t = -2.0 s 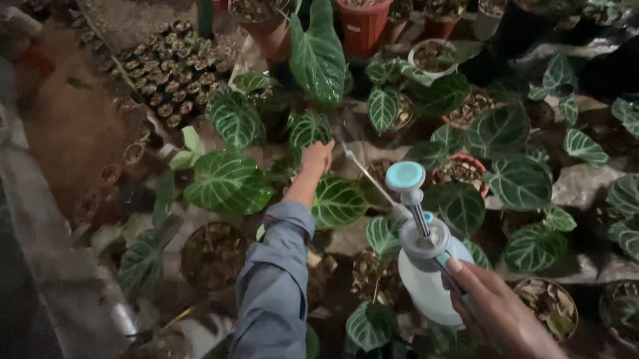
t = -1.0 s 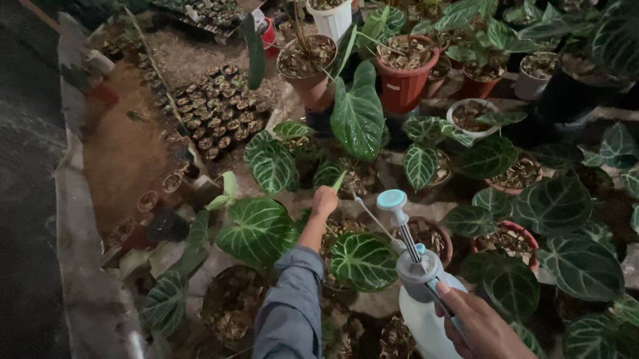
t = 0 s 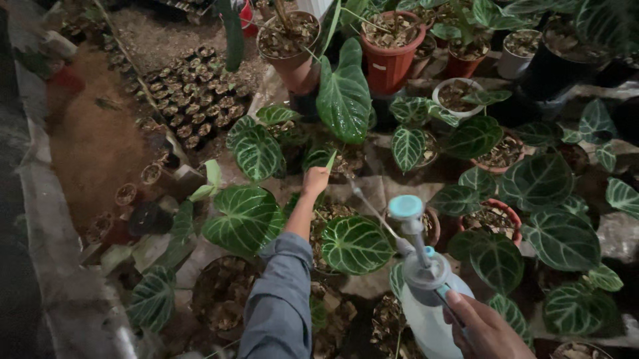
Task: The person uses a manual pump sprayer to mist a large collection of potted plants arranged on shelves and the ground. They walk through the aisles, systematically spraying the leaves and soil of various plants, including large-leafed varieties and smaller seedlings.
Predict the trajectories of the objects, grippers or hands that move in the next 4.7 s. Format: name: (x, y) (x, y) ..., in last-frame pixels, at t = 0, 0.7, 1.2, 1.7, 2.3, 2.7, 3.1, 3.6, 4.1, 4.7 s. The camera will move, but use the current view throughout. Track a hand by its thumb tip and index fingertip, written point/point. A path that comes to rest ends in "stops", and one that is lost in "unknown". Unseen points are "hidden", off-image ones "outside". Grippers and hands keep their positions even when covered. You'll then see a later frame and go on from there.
white and teal pump sprayer: (431, 291) (493, 298) (479, 302) (474, 294) (474, 292) (477, 296) (490, 293) outside outside outside
left hand: (332, 167)/(331, 164) (419, 153)/(416, 152) (414, 123)/(420, 121) (404, 111)/(413, 111) (403, 113)/(412, 114) (404, 116)/(413, 117) (418, 137)/(414, 141) (404, 192)/(401, 184) (390, 223)/(383, 216) (400, 216)/(390, 203)
right hand: (453, 288)/(452, 324) (528, 335)/(517, 323) (512, 313)/(494, 334) (504, 294)/(486, 326) (502, 295)/(487, 326) (506, 299)/(488, 330) (529, 305)/(503, 326) outside outside outside

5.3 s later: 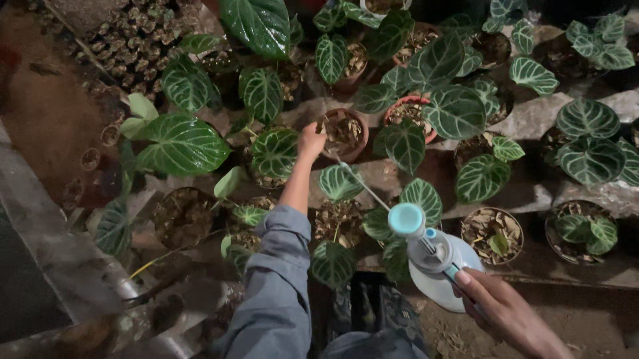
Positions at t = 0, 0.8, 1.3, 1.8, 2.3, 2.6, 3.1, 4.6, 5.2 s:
white and teal pump sprayer: (439, 261) (488, 340) (419, 328) (396, 330) (381, 322) (411, 323) (443, 336) (317, 337) (299, 338)
left hand: (327, 130)/(324, 122) (308, 208)/(305, 197) (234, 257)/(233, 250) (260, 264)/(242, 259) (273, 267)/(264, 268) (267, 271)/(266, 262) (253, 272)/(253, 262) (239, 261)/(238, 252) (243, 243)/(236, 232)
right hand: (460, 272)/(462, 298) (516, 350)/outside (449, 339)/(455, 356) (418, 333)/(431, 350) (401, 320)/(414, 348) (441, 332)/(452, 346) (477, 349)/(478, 345) (329, 338)/(340, 352) (306, 335)/(328, 350)

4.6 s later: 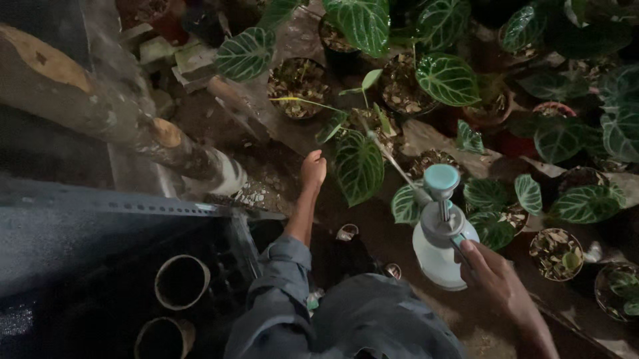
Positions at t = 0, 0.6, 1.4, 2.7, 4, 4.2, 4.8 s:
white and teal pump sprayer: (443, 239) (424, 233) (521, 331) (533, 326) (538, 317) (537, 317) (529, 316)
left hand: (322, 158)/(322, 150) (338, 145)/(332, 132) (384, 175)/(382, 163) (407, 224)/(403, 211) (454, 146)/(435, 138) (468, 132)/(447, 124) (451, 148)/(447, 140)
right hand: (467, 243)/(457, 261) (447, 231)/(442, 255) (558, 342)/outside (557, 334)/(539, 349) (572, 329)/(545, 343) (579, 330)/(551, 348) (562, 338)/(532, 346)

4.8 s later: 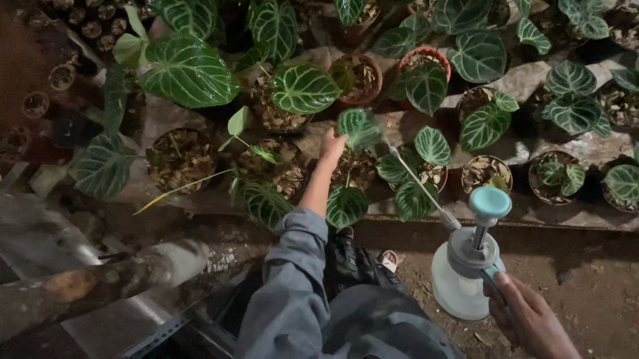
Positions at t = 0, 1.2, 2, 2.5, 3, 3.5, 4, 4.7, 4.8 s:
white and teal pump sprayer: (469, 265) (431, 280) (467, 292) (564, 326) (594, 298) (581, 297) (564, 308) (577, 293) (567, 282)
left hand: (347, 134)/(341, 127) (351, 137)/(343, 138) (356, 182)/(351, 170) (411, 193)/(401, 179) (469, 178)/(457, 165) (428, 166)/(417, 160) (397, 185)/(388, 180) (406, 203)/(396, 196) (415, 207)/(405, 200)
right hand: (500, 274)/(485, 291) (446, 300)/(440, 313) (491, 305)/(481, 319) (592, 336)/(573, 349) (616, 288)/(588, 305) (605, 278)/(585, 299) (589, 306)/(581, 326) (602, 297)/(590, 314) (591, 288)/(579, 302)

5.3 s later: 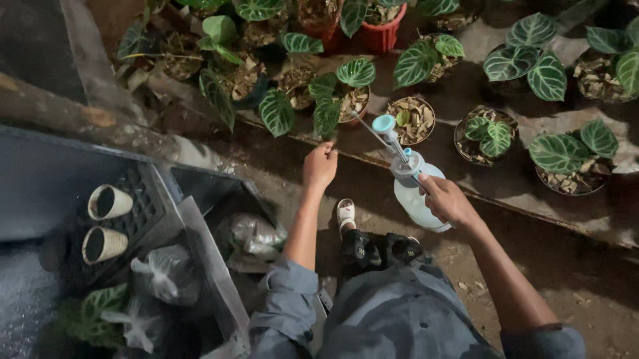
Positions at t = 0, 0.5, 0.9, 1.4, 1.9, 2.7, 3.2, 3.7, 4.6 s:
white and teal pump sprayer: (416, 186) (430, 182) (449, 199) (446, 203) (428, 192) (433, 188) (466, 223) (510, 277) (475, 249)
left hand: (334, 150)/(330, 144) (330, 160)/(324, 154) (374, 132)/(370, 122) (495, 146)/(481, 129) (484, 139)/(468, 135) (504, 121)/(486, 118) (588, 152)/(567, 144) (426, 147)/(415, 118) (388, 193)/(380, 176)
right hand: (424, 176)/(422, 197) (442, 177)/(436, 196) (460, 197)/(458, 220) (456, 217)/(456, 224) (436, 202)/(439, 199) (446, 195)/(449, 194) (478, 216)/(474, 231) (531, 272)/(523, 296) (486, 243)/(483, 265)

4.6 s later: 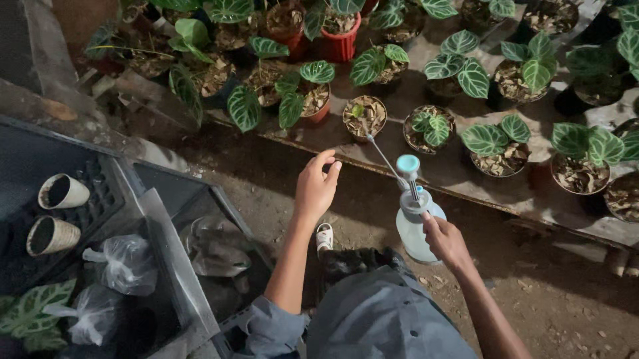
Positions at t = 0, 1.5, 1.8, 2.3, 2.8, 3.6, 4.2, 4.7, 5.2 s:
white and teal pump sprayer: (419, 221) (388, 137) (367, 122) (343, 108) (329, 81) (367, 54) (362, 23) (324, 9) outside
left hand: (339, 163)/(333, 151) (322, 91)/(321, 82) (317, 72)/(316, 62) (310, 54)/(308, 45) (302, 36)/(301, 22) outside outside outside outside
right hand: (427, 214)/(427, 235) (412, 131)/(402, 152) (384, 111)/(380, 139) (358, 90)/(354, 117) (350, 57)/(343, 85) (384, 33)/(373, 63) outside/(373, 22) outside/(337, 10) outside

